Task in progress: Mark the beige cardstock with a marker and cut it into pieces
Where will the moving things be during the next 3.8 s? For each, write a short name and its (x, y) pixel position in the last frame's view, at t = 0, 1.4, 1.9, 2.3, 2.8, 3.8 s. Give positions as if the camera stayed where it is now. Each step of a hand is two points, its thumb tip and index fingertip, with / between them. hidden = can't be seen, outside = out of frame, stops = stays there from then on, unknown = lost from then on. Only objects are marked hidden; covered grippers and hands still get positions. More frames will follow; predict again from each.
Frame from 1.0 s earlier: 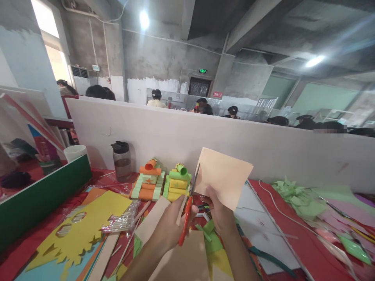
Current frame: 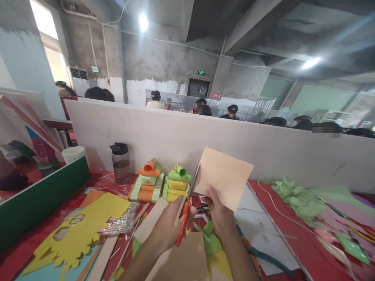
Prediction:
beige cardstock square: (223, 178) (188, 186) (205, 179) (219, 177) (221, 176) (223, 176)
orange-handled scissors: (188, 203) (159, 184) (167, 188) (173, 190) (170, 184) (187, 204)
left hand: (197, 210)/(191, 214) (172, 188)/(166, 191) (177, 195)/(177, 195) (182, 203)/(178, 189) (174, 198)/(171, 186) (196, 211)/(192, 216)
right hand: (209, 186)/(210, 181) (184, 199)/(183, 195) (197, 191)/(196, 190) (209, 187)/(211, 182) (211, 187)/(212, 180) (209, 186)/(207, 184)

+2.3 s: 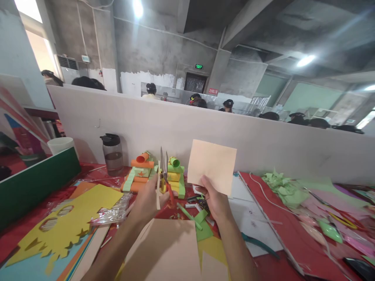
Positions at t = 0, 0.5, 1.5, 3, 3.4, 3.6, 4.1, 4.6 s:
orange-handled scissors: (165, 180) (162, 174) (179, 192) stops
left hand: (174, 192)/(170, 178) (166, 187)/(164, 176) (187, 198)/(184, 204) (188, 194)/(182, 205) (189, 196)/(183, 204) (190, 201)/(181, 204) (192, 205)/(184, 204) (190, 195)/(184, 204)

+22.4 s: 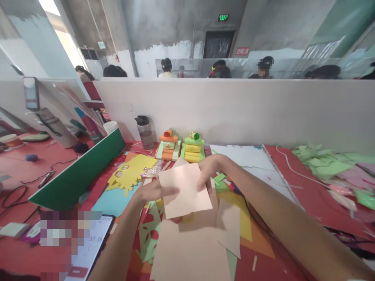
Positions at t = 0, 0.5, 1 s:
beige cardstock square: (185, 190) (162, 154) (151, 155)
left hand: (177, 186)/(176, 183) (162, 161)/(163, 165) (152, 161)/(159, 171)
right hand: (188, 175)/(187, 166) (179, 202)/(181, 187) (183, 204)/(181, 192)

